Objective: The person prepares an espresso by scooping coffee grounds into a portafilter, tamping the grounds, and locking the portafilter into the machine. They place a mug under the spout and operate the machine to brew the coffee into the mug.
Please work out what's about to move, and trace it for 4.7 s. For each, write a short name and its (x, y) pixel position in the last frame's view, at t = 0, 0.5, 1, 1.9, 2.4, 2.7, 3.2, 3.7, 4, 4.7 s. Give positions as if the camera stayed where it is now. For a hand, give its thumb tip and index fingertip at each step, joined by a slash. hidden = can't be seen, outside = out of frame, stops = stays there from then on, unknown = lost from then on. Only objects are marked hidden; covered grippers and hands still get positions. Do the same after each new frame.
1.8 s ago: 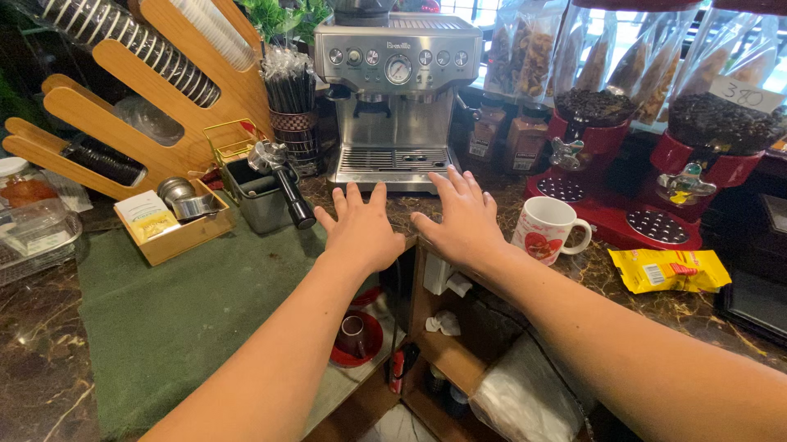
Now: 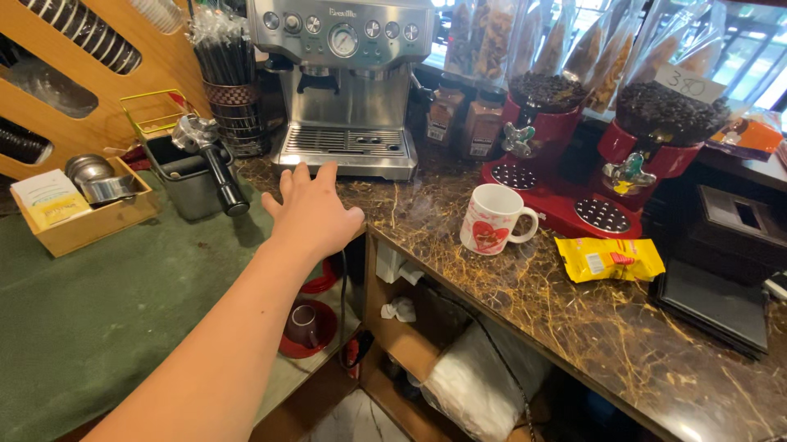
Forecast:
black power cord with plug: (343, 289) (343, 289) (341, 265) (337, 234) (329, 227) (336, 273) (329, 268) (301, 319) (312, 326) (350, 321)
left hand: (351, 216)/(328, 164) (360, 213)/(333, 160) (379, 230)/(350, 181) (336, 303)/(349, 272) (344, 266)/(342, 260) (332, 228)/(329, 224) (308, 197)/(313, 195) (269, 270)/(271, 266) (315, 286)/(323, 271) (332, 333)/(336, 311)

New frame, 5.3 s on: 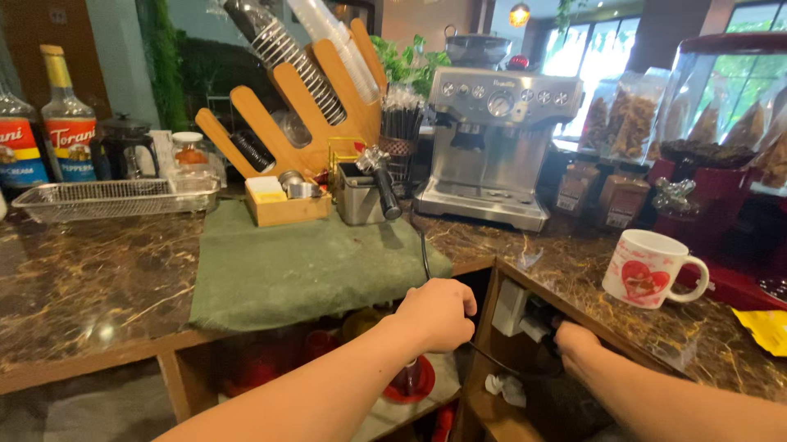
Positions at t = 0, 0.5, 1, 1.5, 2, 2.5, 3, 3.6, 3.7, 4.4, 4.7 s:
black power cord with plug: (473, 346) (424, 258) (451, 233) (422, 214) stops
steel portafilter with black handle: (380, 176) (380, 176) (380, 176) (380, 176) (380, 176) (380, 176) (380, 176) (380, 176) (380, 176) (390, 151) (401, 135)
left hand: (463, 326)/(468, 313) (484, 285)/(485, 279) (453, 172)/(453, 167) (442, 162)/(440, 155) (443, 180)/(440, 160) (451, 169)/(449, 136) (441, 137)/(442, 86) (416, 149)/(411, 126) (403, 160)/(386, 137) (387, 154)/(375, 143) (360, 148)/(358, 149)
right hand: (552, 312)/(555, 316) (531, 306)/(532, 315) (495, 238)/(504, 247) (476, 149)/(490, 138) (448, 160)/(460, 144) (457, 170)/(467, 151) (500, 158)/(524, 136) (501, 147)/(520, 109) (495, 145)/(517, 110) (381, 179)/(384, 188) (410, 151)/(401, 162)

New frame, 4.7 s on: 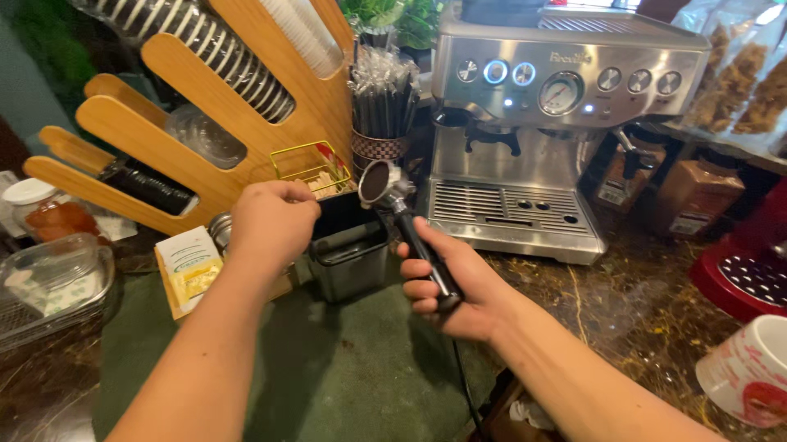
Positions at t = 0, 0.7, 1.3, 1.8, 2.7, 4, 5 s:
steel portafilter with black handle: (405, 222) (405, 255) (407, 242) (398, 245) (381, 250) (397, 266) (383, 262)
wooden stir stick: hidden hidden hidden hidden hidden (360, 257) (367, 229)
left hand: (313, 210)/(311, 204) (337, 248)/(321, 262) (368, 225)/(362, 235) (369, 206)/(355, 224) (308, 205)/(301, 206) (359, 262)/(355, 268) (366, 238)/(361, 249)
right hand: (419, 221)/(405, 253) (446, 262)/(406, 286) (430, 254)/(413, 278) (419, 255)/(403, 278) (406, 256)/(395, 283) (390, 267)/(395, 294) (379, 271)/(385, 296)

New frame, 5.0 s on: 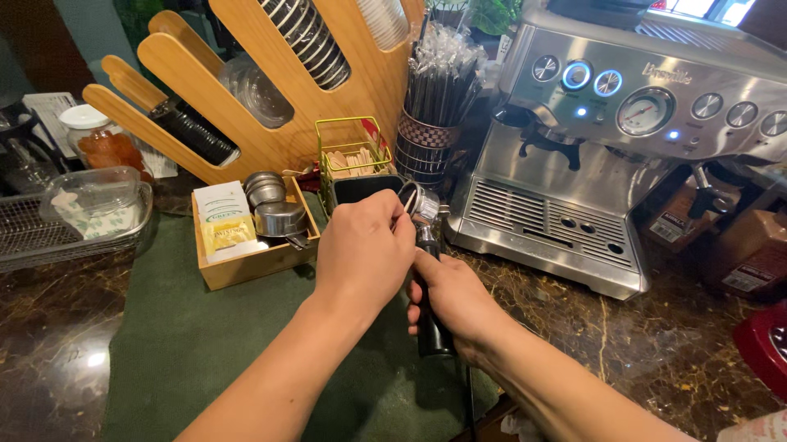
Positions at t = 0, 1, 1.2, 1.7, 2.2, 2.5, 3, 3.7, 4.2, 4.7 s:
steel portafilter with black handle: (427, 242) (427, 245) (425, 244) (426, 245) (423, 245) (420, 242) (421, 240) (415, 218) (423, 214) (449, 225)
wooden stir stick: (407, 207) (403, 205) (394, 216) (399, 199) (386, 225) (401, 218) (389, 219) (386, 210) (397, 154) hidden
left hand: (404, 216)/(396, 226) (400, 216)/(393, 223) (387, 212)/(379, 218) (399, 204)/(388, 212) (386, 226)/(381, 231) (394, 224)/(388, 229) (385, 215)/(379, 222) (380, 206)/(374, 205) (385, 156)/(385, 149) (359, 198)/(344, 190)
right hand: (410, 252)/(411, 277) (412, 252)/(414, 277) (412, 252)/(417, 277) (412, 252)/(417, 277) (411, 252)/(415, 276) (410, 251)/(414, 275) (412, 249)/(416, 275) (412, 232)/(426, 247) (436, 210)/(425, 241) (457, 217)/(445, 240)

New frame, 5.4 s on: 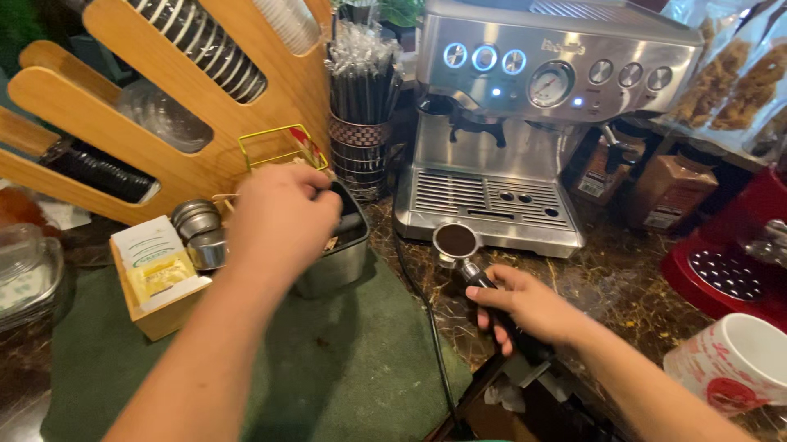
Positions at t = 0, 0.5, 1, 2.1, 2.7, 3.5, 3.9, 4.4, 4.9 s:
wooden stir stick: hidden hidden hidden hidden hidden (489, 229) (483, 245) (450, 238) (427, 234)
red foil coffee packet: hidden (245, 196) (240, 154) (528, 248) (530, 250) (519, 241) (511, 243) (502, 237) (503, 235)
left hand: (321, 195)/(316, 182) (225, 185)/(227, 176) (217, 143)/(202, 133) (514, 227)/(516, 215) (509, 239)/(516, 231) (474, 214)/(476, 215) (464, 244)/(467, 249) (430, 239)/(432, 240) (401, 233)/(405, 234)
right hand: (469, 292)/(478, 300) (468, 298)/(467, 268) (498, 260)/(500, 240) (544, 205)/(512, 222) (542, 207)/(506, 232) (535, 213)/(513, 220) (525, 215)/(508, 226) (521, 203)/(500, 222) (529, 199)/(510, 218)

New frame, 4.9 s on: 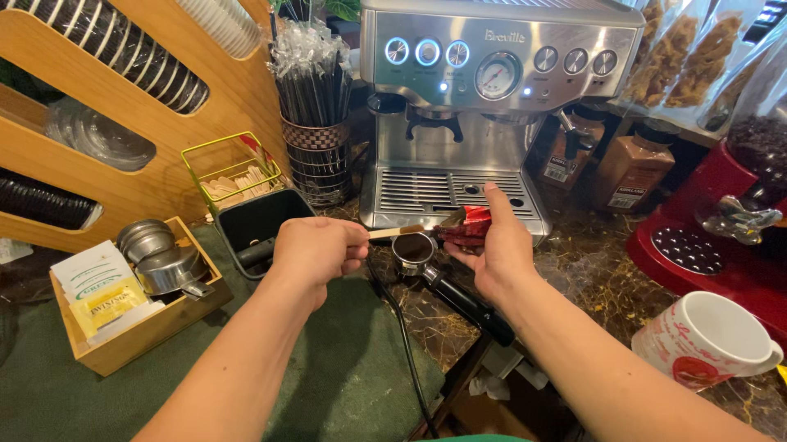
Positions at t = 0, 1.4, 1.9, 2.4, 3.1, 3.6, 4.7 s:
wooden stir stick: (389, 232) (432, 237) (413, 232) (390, 238) (390, 229) (375, 195) hidden
red foil coffee packet: (467, 226) (455, 228) (459, 226) (465, 227) (468, 231) (472, 227) (332, 173)
left hand: (360, 234)/(366, 234) (416, 235)/(420, 236) (386, 235)/(391, 236) (363, 242)/(370, 244) (372, 232)/(372, 229) (343, 185)/(342, 177) (307, 167)/(302, 161)
right hand: (491, 187)/(474, 208) (474, 188)/(458, 211) (479, 186)/(466, 209) (489, 187)/(476, 210) (499, 194)/(477, 213) (505, 190)/(474, 206) (460, 201)/(435, 226)

